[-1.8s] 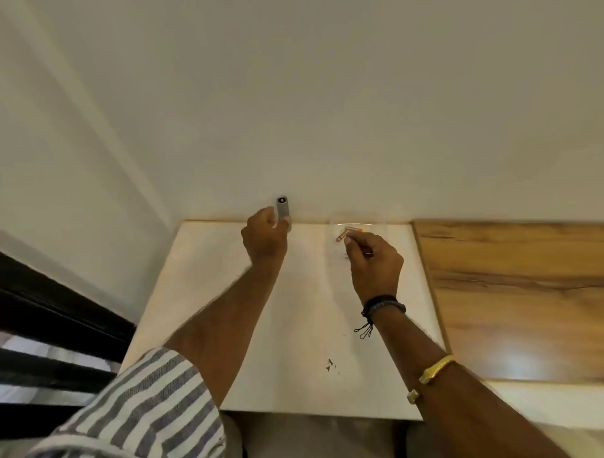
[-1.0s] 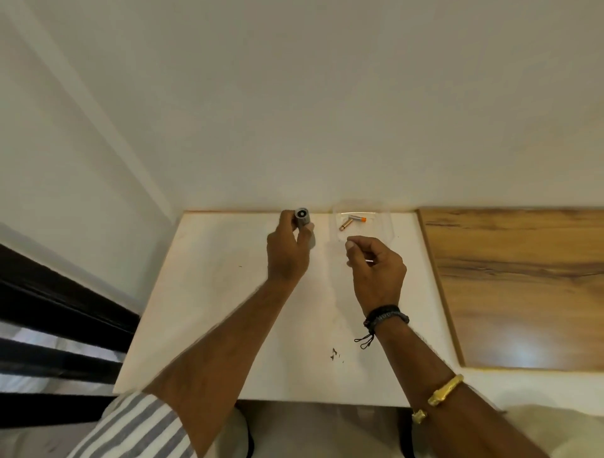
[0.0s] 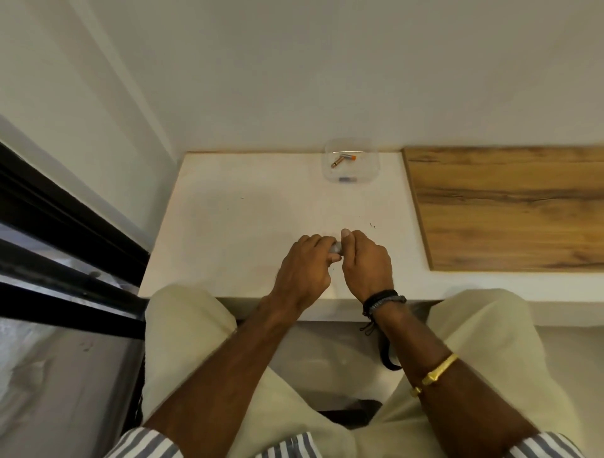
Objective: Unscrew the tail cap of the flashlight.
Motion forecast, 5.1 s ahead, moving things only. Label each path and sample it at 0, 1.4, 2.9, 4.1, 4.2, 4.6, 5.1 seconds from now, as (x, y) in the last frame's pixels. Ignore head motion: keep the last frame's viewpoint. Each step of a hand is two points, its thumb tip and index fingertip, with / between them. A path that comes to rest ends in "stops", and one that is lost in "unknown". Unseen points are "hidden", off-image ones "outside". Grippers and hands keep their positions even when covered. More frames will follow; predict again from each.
gray flashlight tail cap: hidden (345, 250) (346, 248) (354, 244) (362, 242) (371, 244) hidden
left hand: (326, 256)/(332, 249) (334, 260)/(327, 251) (329, 259)/(324, 249) (326, 257)/(321, 248) (324, 255)/(320, 245) (324, 257)/(323, 247) (317, 251)/(333, 240)
right hand: (348, 230)/(344, 248) (342, 237)/(344, 243) (354, 245)/(345, 245) (347, 246)/(352, 239) (355, 244)/(364, 239) (367, 244)/(374, 247) (349, 243)/(335, 246)

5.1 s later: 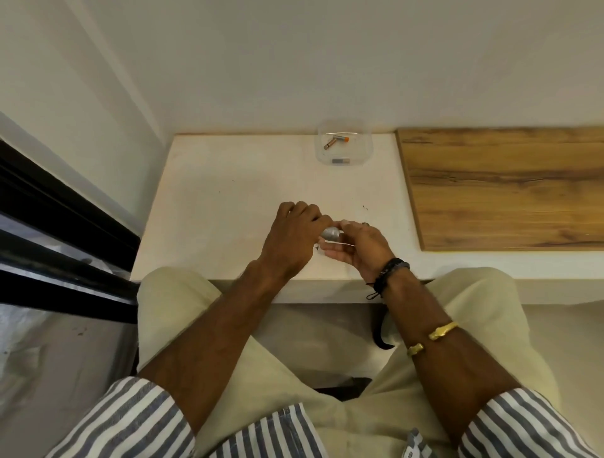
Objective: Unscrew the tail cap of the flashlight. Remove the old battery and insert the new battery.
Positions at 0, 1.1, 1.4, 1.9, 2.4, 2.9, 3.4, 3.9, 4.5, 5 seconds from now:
gray flashlight body: (326, 232) (295, 203) stops
black battery holder: hidden (344, 217) (345, 214) (324, 224) (326, 235) (327, 237) stops
left hand: (310, 233)/(326, 221) (294, 207)/(293, 195) (295, 216)/(287, 194) (317, 226)/(316, 206) (318, 234)/(324, 217) (322, 237)/(327, 220) (323, 232)/(326, 216) (324, 232)/(325, 218) (324, 238)/(327, 225) (326, 234)/(330, 222)
right hand: (342, 224)/(328, 227) (350, 221)/(350, 215) (352, 218)/(352, 214) (333, 228)/(329, 222) (331, 235)/(328, 234) (332, 236)/(330, 237) (339, 233)/(331, 230) (368, 219)/(370, 212) (370, 226)/(372, 225) (367, 216)/(367, 211)

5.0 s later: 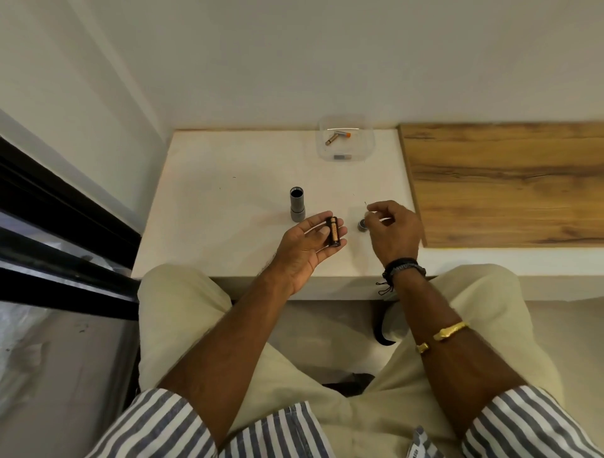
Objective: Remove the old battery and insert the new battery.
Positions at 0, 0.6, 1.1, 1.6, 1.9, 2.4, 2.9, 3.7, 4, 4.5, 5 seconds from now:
black battery holder: (333, 231) (327, 236) (325, 243) (324, 244) (324, 244) (319, 232) (321, 237) (325, 229) (323, 228) (324, 242) (324, 249)
copper-colored battery: (334, 231) (331, 235) (330, 241) (329, 239) (331, 237) (332, 228) (381, 222) hidden hidden hidden hidden
copper-colored battery: hidden hidden hidden hidden hidden hidden hidden (326, 227) (325, 228) (327, 241) (329, 245)
left hand: (328, 231)/(332, 219) (321, 232)/(326, 224) (323, 237)/(326, 230) (323, 235)/(325, 230) (321, 235)/(325, 231) (315, 231)/(317, 221) (320, 234)/(325, 221) (320, 228)/(325, 215) (318, 229)/(324, 217) (320, 233)/(325, 230) (324, 239)/(326, 237)
right hand: (370, 213)/(369, 208) (333, 238)/(333, 221) (326, 248)/(327, 231) (328, 244)/(325, 232) (331, 239)/(325, 233) (339, 233)/(335, 225) (379, 220)/(383, 222) (335, 231)/(329, 220) (333, 237)/(327, 221) (329, 245)/(325, 229) (324, 251)/(324, 240)

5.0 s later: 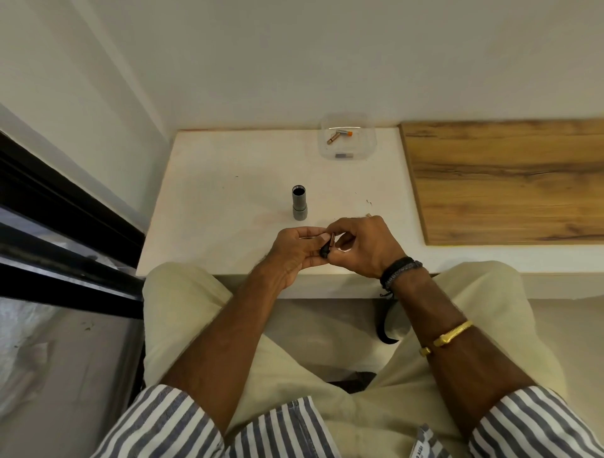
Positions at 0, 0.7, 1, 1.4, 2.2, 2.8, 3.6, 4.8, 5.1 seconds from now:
black battery holder: (327, 246) (321, 228) (323, 229) (327, 226) (300, 193) (305, 195) (321, 216) (320, 222) (322, 221)
copper-colored battery: (331, 242) (342, 223) (387, 219) (385, 222) (383, 215) stops
orange and silver battery: (333, 138) (333, 138) (333, 138) (333, 138) (333, 138) (332, 164) (331, 216) (343, 212) (329, 212)
left hand: (326, 237)/(328, 234) (317, 225)/(318, 217) (317, 228)/(320, 220) (320, 225)/(325, 219) (290, 190)/(300, 185) (295, 192)/(303, 185) (315, 211)/(318, 202) (314, 217)/(316, 207) (315, 217)/(320, 209)
right hand: (326, 248)/(326, 237) (347, 228)/(347, 222) (388, 222)/(389, 218) (388, 221)/(388, 218) (339, 134)/(331, 131) (338, 119)/(338, 118) (340, 223)/(330, 210) (344, 217)/(337, 200) (338, 215)/(335, 204)

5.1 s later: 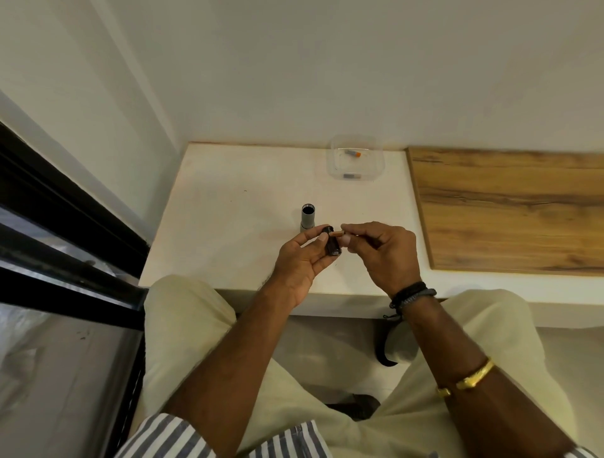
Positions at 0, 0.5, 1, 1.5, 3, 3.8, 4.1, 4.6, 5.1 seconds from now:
black battery holder: (331, 241) (334, 244) (334, 244) (312, 228) (330, 246) (335, 251) (332, 243) stops
orange and silver battery: (339, 233) (338, 241) (333, 238) (310, 233) hidden hidden hidden hidden hidden
gray-blue battery: (352, 176) (352, 176) (352, 176) (352, 176) (342, 241) (339, 250) (336, 242) hidden hidden
left hand: (325, 237)/(330, 229) (330, 240)/(337, 231) (336, 241)/(335, 233) (306, 223)/(313, 217) (328, 241)/(332, 229) (334, 244)/(338, 233) (332, 234)/(339, 232) (329, 240)/(334, 237) (325, 237)/(335, 238)
right hand: (348, 236)/(346, 225) (338, 255)/(341, 243) (338, 255)/(342, 244) (356, 163)/(352, 159) (353, 242)/(346, 234) (342, 246)/(340, 238) (351, 229)/(352, 219) (358, 153)/(356, 150) (350, 157)/(359, 151)

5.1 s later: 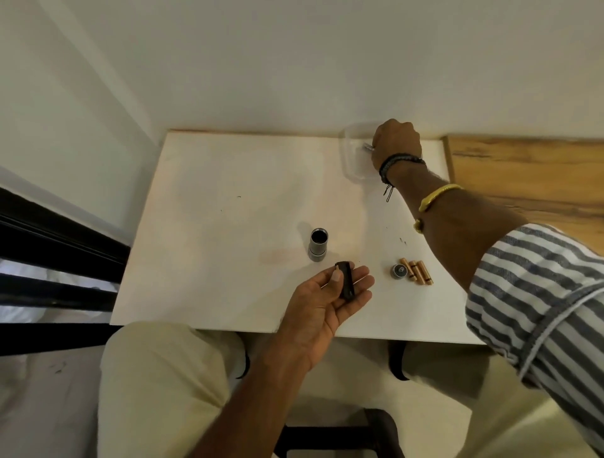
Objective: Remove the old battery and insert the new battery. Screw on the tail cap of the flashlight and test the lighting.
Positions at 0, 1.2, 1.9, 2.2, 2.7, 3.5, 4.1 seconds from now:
gray flashlight body: (318, 245) (318, 245) (318, 245) (318, 245) (318, 245) (339, 268) (344, 281)
black battery holder: (345, 281) (354, 294) (351, 289) (359, 293) (369, 293) (379, 280) (373, 282)
gray battery with orange end: (369, 147) (373, 298) (355, 293) (361, 289) (375, 290) (376, 272) hidden
left hand: (339, 271)/(352, 269) (350, 290)/(364, 284) (346, 287)/(358, 277) (349, 289)/(360, 275) (344, 277)/(337, 276) (346, 279)/(340, 263) (354, 293)/(345, 268)
right hand: (371, 149)/(383, 141) (386, 287)/(388, 284) (354, 307)/(352, 284) (352, 308)/(363, 277) (372, 296)/(377, 278) (386, 283)/(380, 271) (386, 280)/(394, 273)

